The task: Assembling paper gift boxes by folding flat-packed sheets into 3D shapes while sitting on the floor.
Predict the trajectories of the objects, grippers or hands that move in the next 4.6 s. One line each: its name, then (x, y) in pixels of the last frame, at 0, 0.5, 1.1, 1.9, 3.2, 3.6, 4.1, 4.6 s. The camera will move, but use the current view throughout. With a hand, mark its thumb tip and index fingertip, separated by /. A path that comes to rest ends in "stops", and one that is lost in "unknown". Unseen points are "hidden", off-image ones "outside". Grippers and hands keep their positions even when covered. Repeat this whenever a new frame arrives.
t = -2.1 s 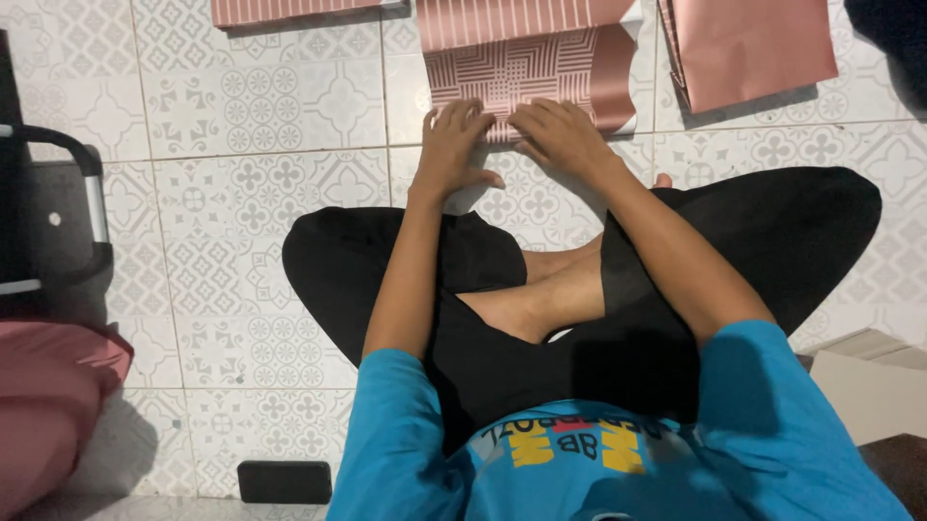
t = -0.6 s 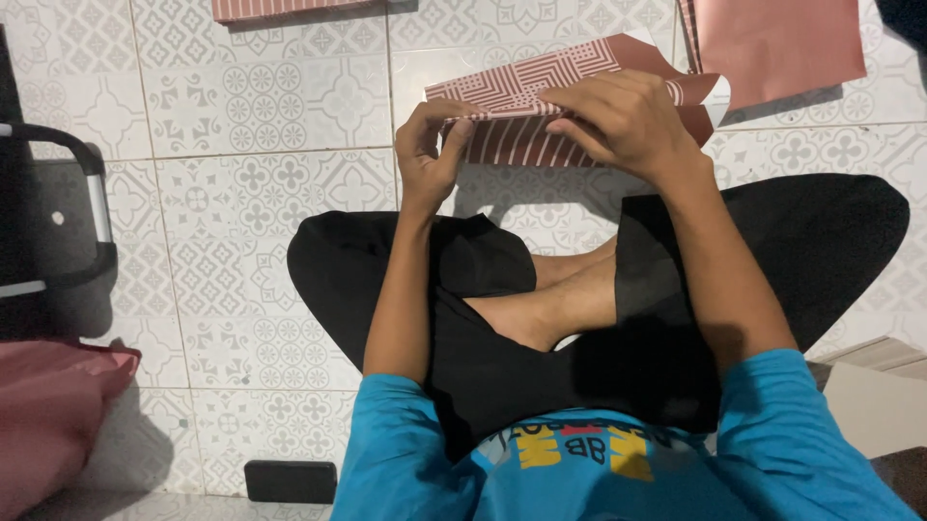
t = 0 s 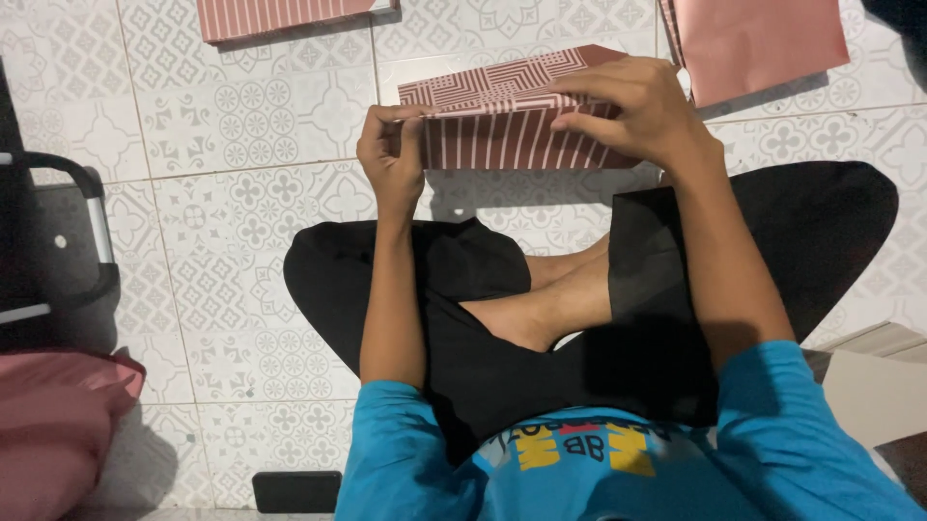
pink patterned paper gift bag: (529, 110) (528, 115) (522, 129) (532, 142) (524, 63) (533, 62) (534, 68) (538, 70)
left hand: (419, 116)/(416, 119) (417, 120)/(409, 121) (408, 130)/(405, 123) (413, 168)/(431, 130) (449, 168)/(458, 156) (463, 145)/(475, 122) (461, 154)/(472, 123) (464, 155)/(470, 128)
right hand: (556, 128)/(557, 93) (556, 114)/(553, 98) (551, 123)/(555, 113) (569, 119)/(567, 110) (557, 157)/(549, 147) (546, 140)/(522, 122) (556, 150)/(529, 148) (475, 156)/(457, 110)

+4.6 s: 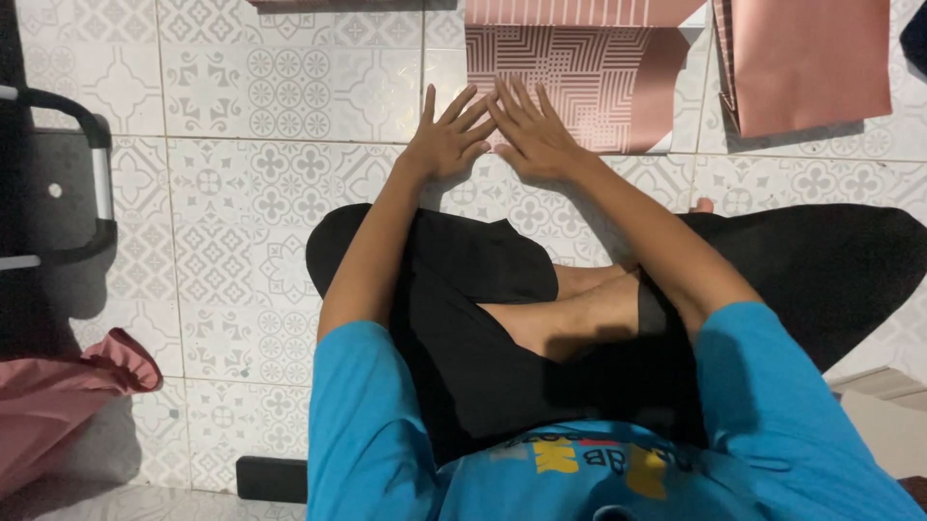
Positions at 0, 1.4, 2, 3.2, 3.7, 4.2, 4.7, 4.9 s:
pink patterned paper gift bag: (579, 65) (568, 63) (575, 66) (571, 62) (572, 65) (551, 122) stops
left hand: (489, 144)/(496, 117) (511, 157)/(493, 120) (484, 144)/(499, 122) (486, 144)/(497, 118) (591, 147)/(589, 101) (547, 211)/(557, 197) (550, 221)/(549, 210) (550, 206)/(539, 188)
right hand: (501, 146)/(489, 95) (665, 161)/(635, 105) (547, 162)/(518, 151) (726, 152)/(680, 150) (596, 153)/(583, 114) (560, 153)/(553, 125) (545, 88)/(531, 42) (586, 83)/(569, 29)

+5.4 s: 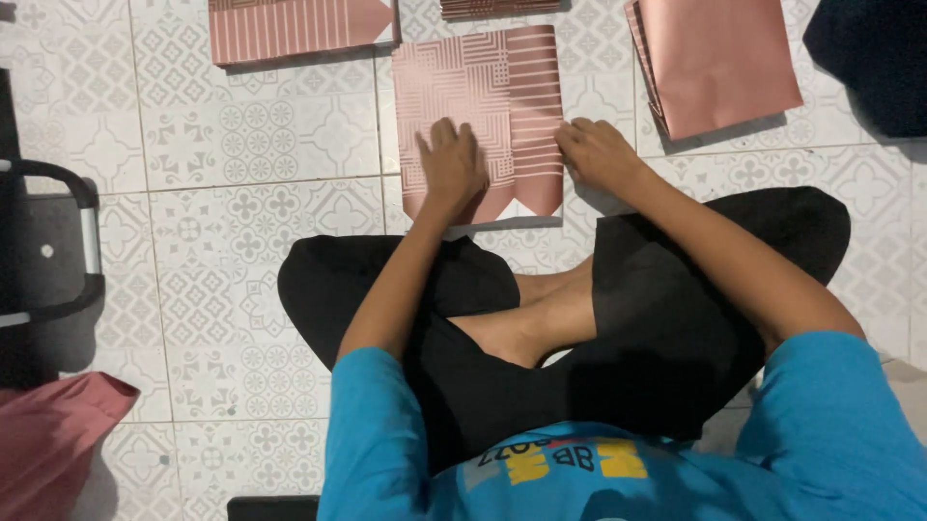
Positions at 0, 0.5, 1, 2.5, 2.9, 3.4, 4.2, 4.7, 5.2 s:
pink patterned paper gift bag: (479, 126) (478, 133) (475, 133) (481, 130) (479, 131) (503, 115) (544, 82) (515, 97) (526, 88)
left hand: (480, 155)/(465, 130) (525, 151)/(524, 116) (523, 150)/(518, 113) (527, 144)/(524, 107) (492, 120)/(482, 90) (419, 123)/(407, 122) (448, 113)/(503, 103) (427, 94)/(451, 82) (476, 114)/(460, 83)
right hand: (569, 160)/(563, 143) (558, 153)/(551, 128) (549, 96)/(545, 68) (568, 221)/(546, 140) (566, 225)/(549, 133) (581, 89)/(575, 97) (650, 69)/(612, 71) (615, 70)/(580, 83) (578, 92)/(585, 76)

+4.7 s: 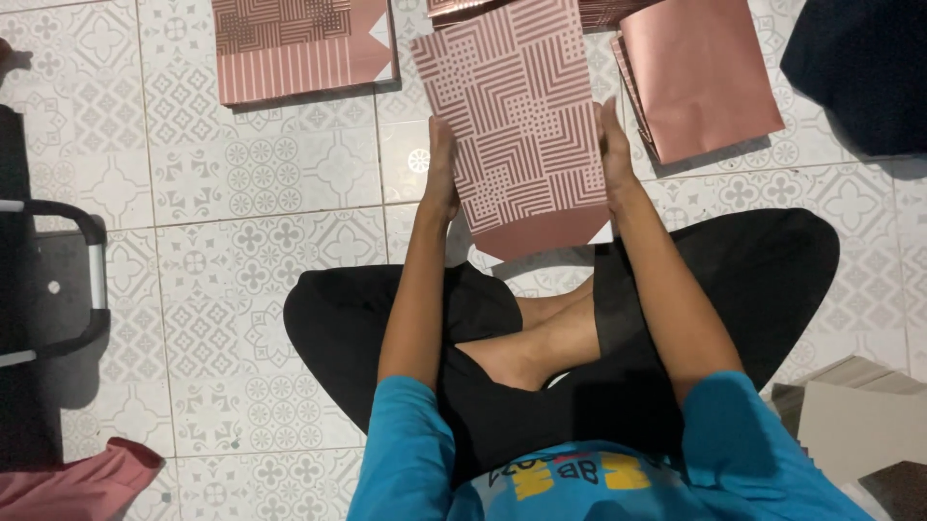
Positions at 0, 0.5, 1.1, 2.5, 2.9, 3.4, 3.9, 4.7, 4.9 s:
pink patterned paper gift bag: (519, 124) (529, 116) (523, 111) (546, 111) (532, 110) (521, 118) (517, 123) (515, 135) (518, 134)
left hand: (434, 123)/(457, 110) (482, 141)/(466, 112) (469, 135)/(443, 119) (497, 140)/(468, 110) (494, 141)/(469, 116) (467, 140)/(466, 134) (467, 146)/(461, 151) (486, 192)/(480, 140) (497, 202)/(484, 141)
right hand: (613, 99)/(580, 111) (578, 119)/(585, 104) (580, 120)/(597, 89) (577, 124)/(588, 100) (569, 126)/(581, 102) (575, 117)/(568, 119) (556, 134)/(569, 121) (546, 185)/(542, 145) (545, 200)/(540, 145)

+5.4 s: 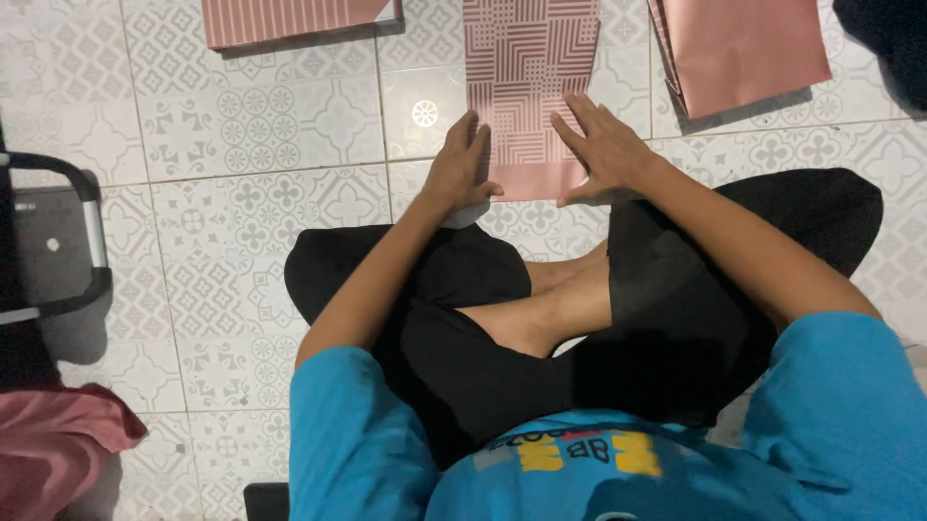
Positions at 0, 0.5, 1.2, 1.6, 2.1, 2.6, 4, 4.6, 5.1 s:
pink patterned paper gift bag: (532, 93) (528, 98) (523, 92) (522, 95) (517, 94) (520, 82) (517, 86) (531, 78) (486, 45)
left hand: (509, 194)/(486, 125) (490, 195)/(484, 145) (505, 194)/(478, 137) (500, 194)/(478, 138) (497, 194)/(471, 137) (565, 158)/(537, 110) (543, 135)/(531, 100) (489, 95)/(452, 57) (449, 5)/outside
right hand: (561, 204)/(554, 113) (482, 158)/(488, 117) (484, 99)/(480, 53) (488, 77)/(478, 27) (542, 158)/(535, 125) (565, 124)/(550, 101) (560, 102)/(551, 77) (577, 93)/(585, 61) (562, 114)/(540, 98)

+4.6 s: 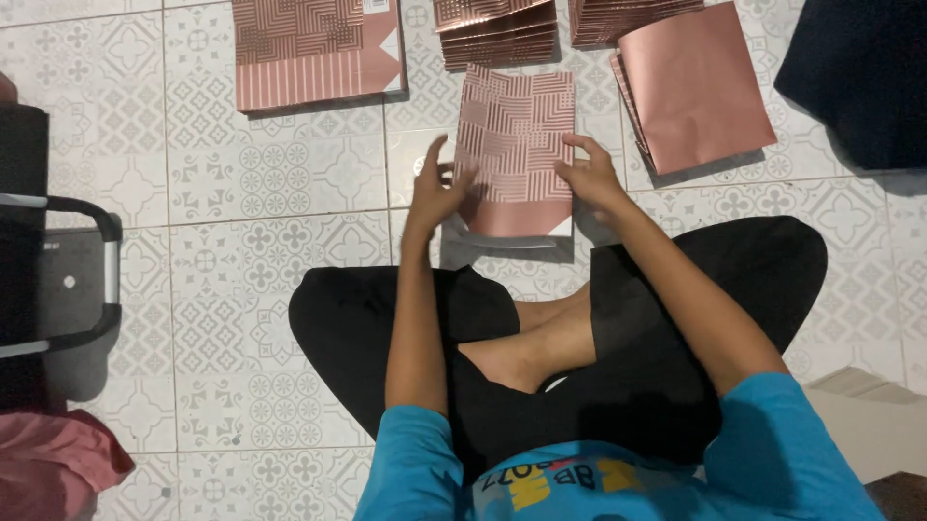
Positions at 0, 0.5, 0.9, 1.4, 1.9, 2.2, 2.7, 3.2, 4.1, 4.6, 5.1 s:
pink patterned paper gift bag: (516, 153) (472, 140) (513, 150) (518, 152) (496, 176) (509, 170) (510, 153) (494, 148) (500, 144) (501, 153) (502, 155)
left hand: (479, 169)/(445, 136) (440, 118)/(400, 34) (523, 235)/(516, 183) (487, 211)/(494, 203) (461, 223)/(474, 208) (480, 203)/(495, 203) (504, 222)/(512, 206) (504, 224)/(503, 210) (514, 225)/(500, 192) (495, 212)/(499, 204) (490, 213)/(497, 208)
right hand: (557, 166)/(564, 138) (541, 192)/(523, 175) (547, 214)/(550, 161) (555, 222)/(532, 212) (555, 231)/(539, 203) (549, 212)/(530, 192) (543, 208)/(555, 190) (547, 208)/(539, 190) (545, 206)/(534, 196) (537, 206)/(529, 195) (537, 206)/(537, 196)

